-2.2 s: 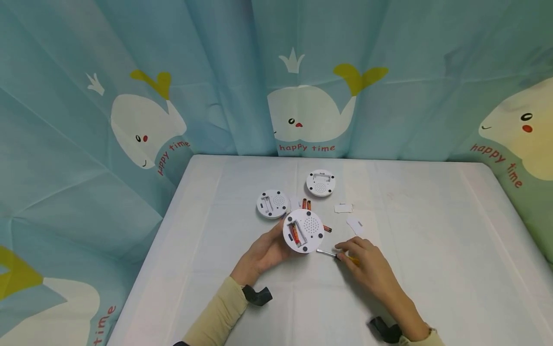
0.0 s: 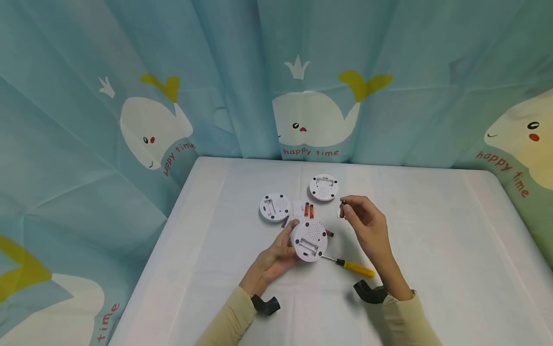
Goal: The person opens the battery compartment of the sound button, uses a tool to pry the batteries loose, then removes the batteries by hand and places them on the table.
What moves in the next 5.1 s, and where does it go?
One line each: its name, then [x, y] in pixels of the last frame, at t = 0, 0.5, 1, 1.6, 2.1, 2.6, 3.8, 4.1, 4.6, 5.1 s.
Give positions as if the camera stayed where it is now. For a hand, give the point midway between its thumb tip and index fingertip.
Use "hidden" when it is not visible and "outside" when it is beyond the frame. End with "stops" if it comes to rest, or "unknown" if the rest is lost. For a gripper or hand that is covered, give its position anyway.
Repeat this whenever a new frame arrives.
white round sound button: [309, 240] [309, 240] [309, 243] [310, 243] [308, 242] [294, 231] [245, 219] [242, 223] [236, 225] [230, 217]
red battery: [341, 210] [364, 203] [380, 212] [376, 217] stops
left hand: [298, 237] [299, 237] [299, 238] [300, 237] [299, 238] [282, 224] [232, 210] [228, 214] [223, 216] [217, 209]
right hand: [344, 205] [366, 197] [381, 205] [378, 212] [377, 213] [380, 214] [337, 230] [299, 234] [260, 228] [245, 222]

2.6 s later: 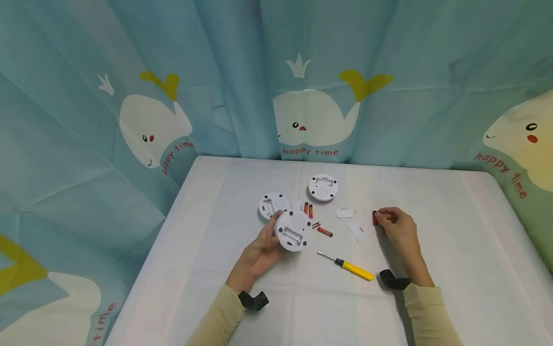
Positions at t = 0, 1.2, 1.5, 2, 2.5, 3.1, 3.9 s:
white round sound button: [293, 231] [244, 218] [241, 222] [235, 224] [228, 216] [230, 218] [234, 221]
left hand: [282, 223] [231, 209] [227, 213] [222, 215] [215, 208] [218, 209] [221, 213]
right hand: [379, 215] [336, 230] [298, 234] [259, 227] [244, 221] [245, 224] [247, 228]

